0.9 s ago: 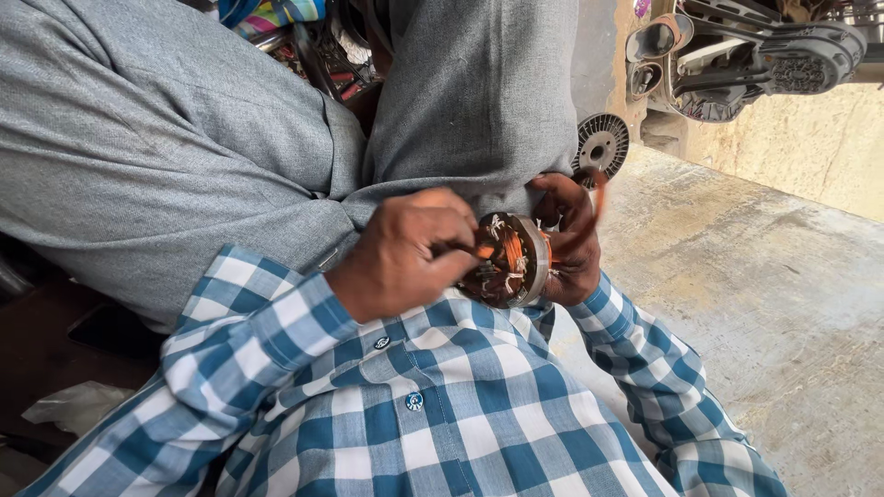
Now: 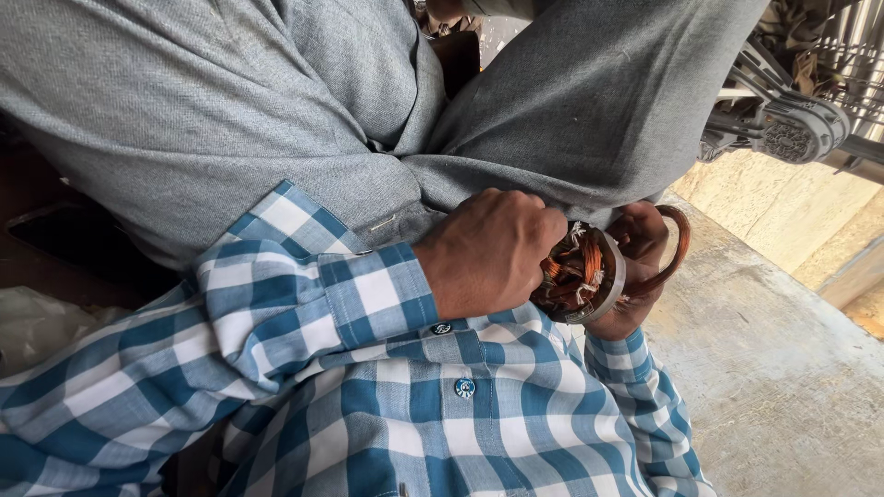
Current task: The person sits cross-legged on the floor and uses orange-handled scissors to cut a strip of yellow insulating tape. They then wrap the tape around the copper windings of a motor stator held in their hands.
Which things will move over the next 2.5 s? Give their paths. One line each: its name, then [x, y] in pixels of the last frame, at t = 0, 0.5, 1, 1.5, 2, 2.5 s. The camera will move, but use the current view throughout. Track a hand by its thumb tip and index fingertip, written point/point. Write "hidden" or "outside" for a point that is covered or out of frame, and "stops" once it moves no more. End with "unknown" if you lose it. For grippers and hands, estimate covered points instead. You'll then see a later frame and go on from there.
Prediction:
motor stator with copper windings: [580, 273] [570, 269] [575, 282] [570, 288] [559, 288] [586, 284]
left hand: [536, 252]/[528, 246] [536, 266]/[518, 259] [527, 288]/[505, 285] [538, 282]/[530, 278] [537, 287]/[510, 284] [557, 279]/[543, 267]
right hand: [568, 267]/[595, 254] [556, 278]/[585, 248] [557, 286]/[585, 258] [550, 288]/[567, 264] [541, 296]/[553, 262] [643, 275]/[616, 221]

